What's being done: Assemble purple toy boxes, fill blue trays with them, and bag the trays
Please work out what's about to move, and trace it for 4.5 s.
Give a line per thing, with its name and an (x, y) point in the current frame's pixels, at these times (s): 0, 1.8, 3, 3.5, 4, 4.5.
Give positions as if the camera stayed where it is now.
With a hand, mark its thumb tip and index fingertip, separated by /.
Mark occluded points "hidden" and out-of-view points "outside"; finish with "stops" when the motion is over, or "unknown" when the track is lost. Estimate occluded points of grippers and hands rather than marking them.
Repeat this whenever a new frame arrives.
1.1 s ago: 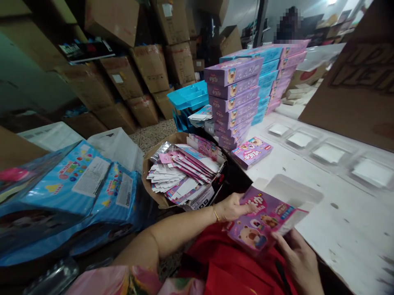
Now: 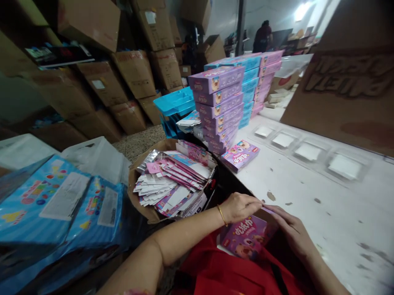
purple toy box: (247, 235) (273, 237) (265, 212) (285, 241) (269, 210) (277, 225)
clear tray with white sheets: hidden outside outside outside outside (387, 243)
left hand: (260, 207)/(266, 204) (274, 213)/(277, 208) (256, 192)/(255, 179) (276, 250)/(285, 224) (269, 227)/(268, 210) (278, 244)/(278, 199)

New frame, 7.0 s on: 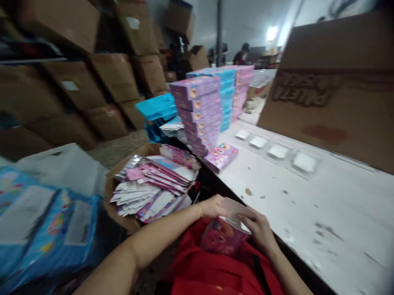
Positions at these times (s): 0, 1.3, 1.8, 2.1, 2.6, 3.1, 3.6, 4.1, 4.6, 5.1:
purple toy box: (224, 232) (233, 222) (235, 225) (236, 227) (238, 231) (231, 232) (233, 181) (221, 152) stops

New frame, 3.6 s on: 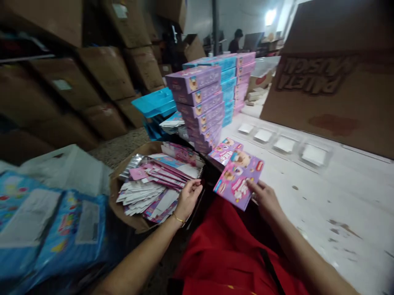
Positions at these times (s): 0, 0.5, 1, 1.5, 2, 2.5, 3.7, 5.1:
purple toy box: (239, 178) (225, 148) stops
bunch of flat purple boxes: hidden hidden hidden hidden hidden hidden (190, 209) (161, 212)
left hand: (198, 185)/(198, 180) (169, 208)/(161, 198) (159, 216)/(163, 201) (174, 203)/(172, 193) (172, 204)/(175, 196) (167, 204)/(165, 202) (173, 207)/(169, 195) (153, 198)/(147, 202)
right hand: (248, 181)/(244, 178) (241, 186)/(240, 183) (250, 197)/(249, 193) (251, 199)/(250, 194) (249, 200)/(248, 195) (249, 201)/(246, 197) (208, 221)/(204, 201) (232, 215)/(227, 212)

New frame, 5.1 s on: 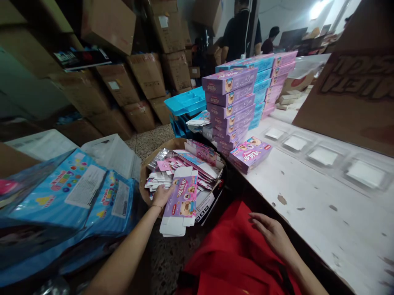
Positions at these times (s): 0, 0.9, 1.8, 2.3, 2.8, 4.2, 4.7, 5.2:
bunch of flat purple boxes: (181, 201) (189, 202) (196, 187) stops
purple toy box: hidden (196, 192) (261, 213) (259, 222) (269, 227) (271, 226) (277, 230) (284, 235)
left hand: (176, 187)/(170, 189) (191, 183)/(190, 180) (257, 197)/(260, 195) (252, 195)/(257, 196) (275, 201)/(283, 195) (270, 204)/(275, 200) unknown
right hand: (254, 219)/(248, 215) (252, 222)/(244, 214) (274, 228)/(284, 211) (283, 192)/(284, 203) (291, 206)/(280, 200) unknown

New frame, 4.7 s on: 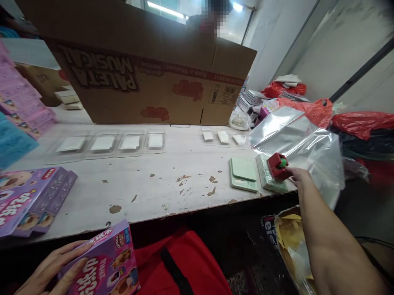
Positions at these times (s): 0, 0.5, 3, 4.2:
purple toy box: (98, 288) (102, 287) (52, 285) outside
clear tray with white sheets: (156, 141) (156, 141) (163, 165) hidden

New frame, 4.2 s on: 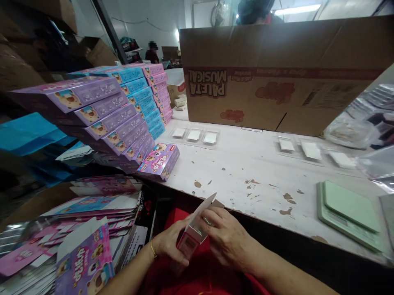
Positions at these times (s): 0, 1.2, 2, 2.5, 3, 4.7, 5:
bunch of flat purple boxes: (85, 261) (85, 261) (85, 261) hidden hidden (79, 294) (84, 292)
purple toy box: (195, 231) (185, 238) (192, 233) (194, 232) (196, 230) (151, 162) (152, 162)
left hand: (187, 267)/(201, 224) (180, 209)/(184, 202) (184, 221)/(188, 212) unknown
right hand: (214, 244)/(196, 222) (193, 207)/(186, 207) (373, 233)/(379, 224) outside (369, 230)/(367, 233) (160, 178)/(165, 171) (172, 208)/(170, 205)

